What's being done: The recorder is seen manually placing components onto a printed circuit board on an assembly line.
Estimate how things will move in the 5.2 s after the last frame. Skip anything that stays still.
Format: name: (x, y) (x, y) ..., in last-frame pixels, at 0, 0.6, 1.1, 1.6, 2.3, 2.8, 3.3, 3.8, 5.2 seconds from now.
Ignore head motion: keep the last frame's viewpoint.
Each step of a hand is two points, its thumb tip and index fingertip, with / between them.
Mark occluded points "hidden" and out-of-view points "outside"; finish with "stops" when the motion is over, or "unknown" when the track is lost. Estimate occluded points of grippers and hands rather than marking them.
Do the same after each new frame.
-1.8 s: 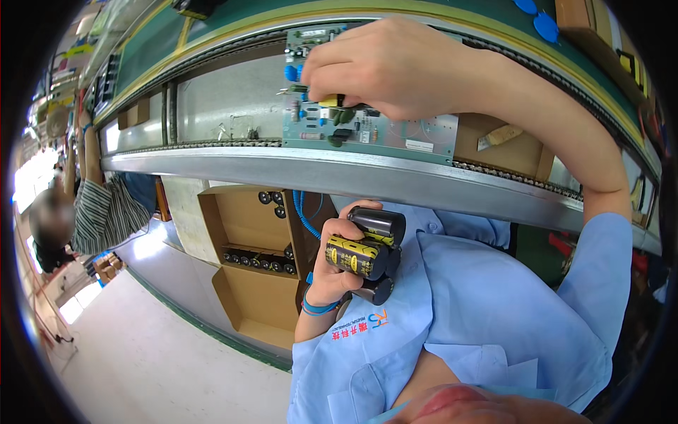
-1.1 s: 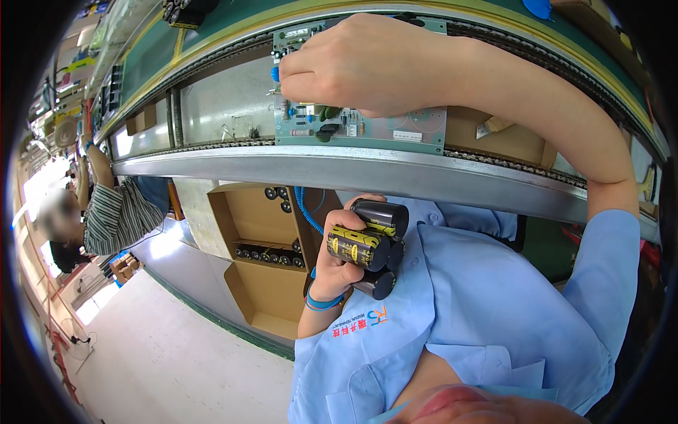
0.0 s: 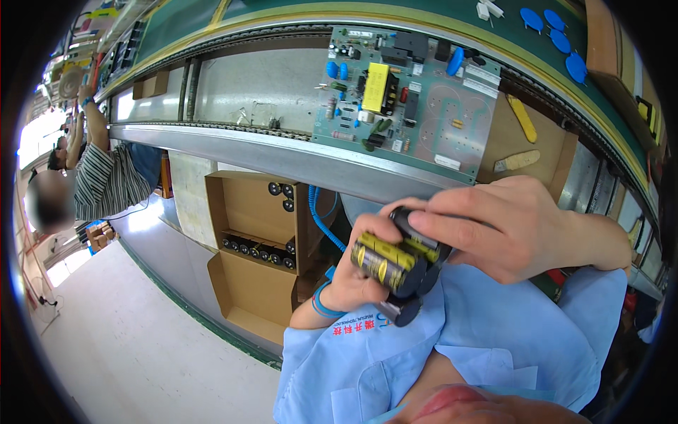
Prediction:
large black cylindrical capacitor: (420, 231) (480, 100) (460, 97) (455, 101) (452, 95) stops
large black cylindrical capacitor: (388, 264) (419, 241) (419, 234) (438, 227) (510, 123) (490, 109) stops
large black cylindrical capacitor: (428, 278) (427, 284) (419, 274) (430, 269) (455, 247) (440, 239) (450, 223) (467, 134) (445, 134)
large black cylindrical capacitor: (400, 308) (394, 304) (386, 299) (400, 296) (428, 287) (414, 282) (418, 267) (431, 261) (478, 227)
left hand: (370, 303)/(395, 234) (394, 265)/(426, 218) (385, 247)/(414, 207) (410, 242)/(426, 195) (447, 254)/(467, 215) (401, 217)/(445, 220) (409, 217)/(442, 205) (421, 239)/(472, 213) (454, 289)/(452, 189)
right hand: (451, 235)/(418, 212) (487, 121)/(473, 98) (475, 116)/(452, 88) (470, 123)/(447, 91) (521, 147)/(508, 101) (500, 130)/(497, 91) (509, 139)/(489, 88) (490, 165)/(466, 149) (495, 249)/(486, 225)

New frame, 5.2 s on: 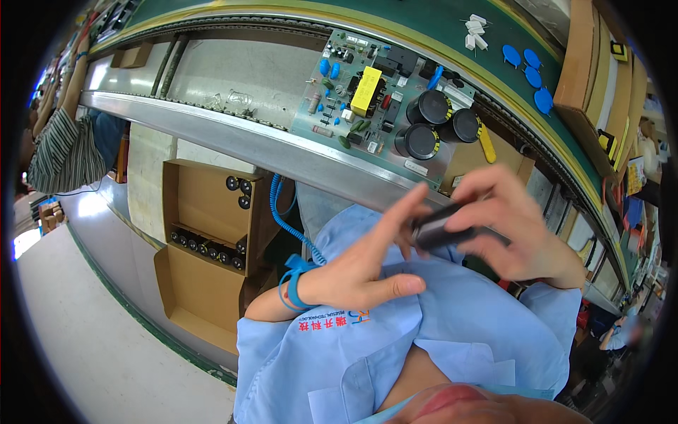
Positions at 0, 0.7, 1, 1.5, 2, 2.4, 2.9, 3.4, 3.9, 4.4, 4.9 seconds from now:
green printed circuit board: (381, 106) (381, 106) (381, 106) (381, 106) (494, 170) (569, 227) (604, 264) (621, 286) stops
large black cylindrical capacitor: (443, 229) (455, 159) (446, 159) (458, 165) (458, 165) (458, 165) hidden hidden hidden hidden hidden
bunch of blue disc components: (531, 74) (531, 74) (531, 74) (531, 74) (531, 74) (531, 74) (531, 74) (531, 74) (504, 58) (519, 66) (520, 71)
bunch of small white components: (476, 33) (476, 33) (476, 33) (476, 33) (476, 33) (476, 33) (476, 33) (476, 33) (467, 21) (459, 11) (447, 20)
left hand: (421, 285)/(423, 192) (310, 141)/(286, 103) (313, 140)/(288, 105) (306, 135)/(296, 92) (444, 172)/(470, 142) (445, 105)/(464, 88) (436, 115)/(449, 100) (466, 116)/(471, 112) (476, 51)/(484, 36) (478, 45)/(490, 31) (498, 77)/(513, 65)
right hand: (460, 248)/(455, 223) (470, 181)/(460, 156) (470, 183)/(460, 159) (431, 237)/(415, 219) (437, 208)/(438, 192) (518, 222)/(518, 216) (569, 244)/(569, 243) (598, 223)/(599, 216) (492, 64)/(519, 39) (524, 92)/(531, 62) (519, 84)/(534, 52)

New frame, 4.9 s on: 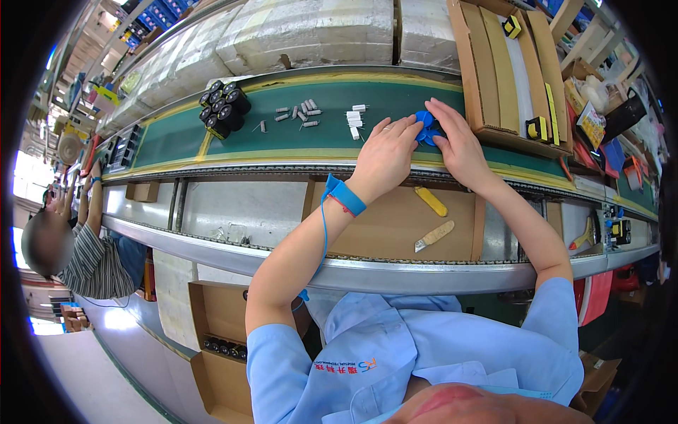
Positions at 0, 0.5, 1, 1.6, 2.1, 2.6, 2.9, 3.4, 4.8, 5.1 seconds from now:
bunch of blue disc components: (427, 127) (422, 128) (424, 128) (422, 133) (415, 127) (411, 130) (409, 134) (412, 128) hidden (406, 130)
left hand: (413, 143)/(420, 125) (416, 144)/(418, 125) (414, 142)/(414, 118) (418, 146)/(419, 121) (403, 140)/(407, 112) (391, 132)/(395, 102) (394, 130)/(390, 99) (399, 135)/(398, 108) (393, 139)/(395, 111) (394, 139)/(399, 110)
right hand: (432, 137)/(429, 103) (431, 135)/(422, 112) (432, 139)/(423, 109) (445, 133)/(431, 110) (434, 136)/(415, 114) (410, 146)/(403, 100) (404, 144)/(393, 106) (413, 135)/(400, 113) (400, 143)/(397, 122) (402, 140)/(399, 117)

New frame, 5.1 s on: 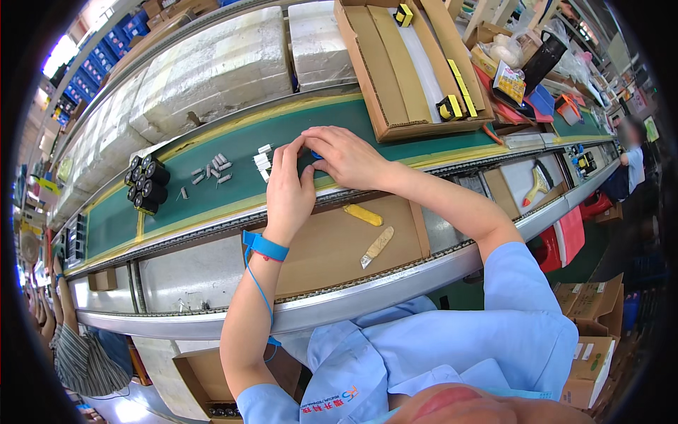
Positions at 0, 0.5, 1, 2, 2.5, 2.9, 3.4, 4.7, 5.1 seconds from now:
left hand: (308, 168)/(303, 139) (308, 168)/(300, 138) (308, 168)/(302, 138) (309, 171)/(307, 143) (324, 167)/(320, 143) (322, 167)/(317, 141) unknown
right hand: (316, 166)/(306, 145) (316, 166)/(306, 145) (316, 165)/(307, 145) (317, 166)/(309, 148) (338, 142)/(321, 128) (333, 142)/(319, 128) stops

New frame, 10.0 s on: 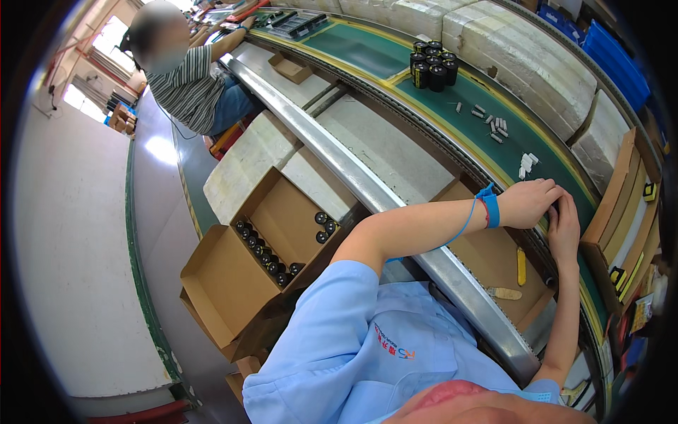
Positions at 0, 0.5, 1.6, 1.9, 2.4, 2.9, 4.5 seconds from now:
bunch of blue disc components: hidden (557, 203) (556, 211) (553, 211) (551, 210) (549, 209) (554, 221)
left hand: (545, 210)/(559, 196) (543, 209)/(561, 195) (541, 208)/(552, 206) (541, 208)/(550, 207) (541, 207)/(546, 208) (537, 206)/(544, 205) (543, 212)/(549, 209)

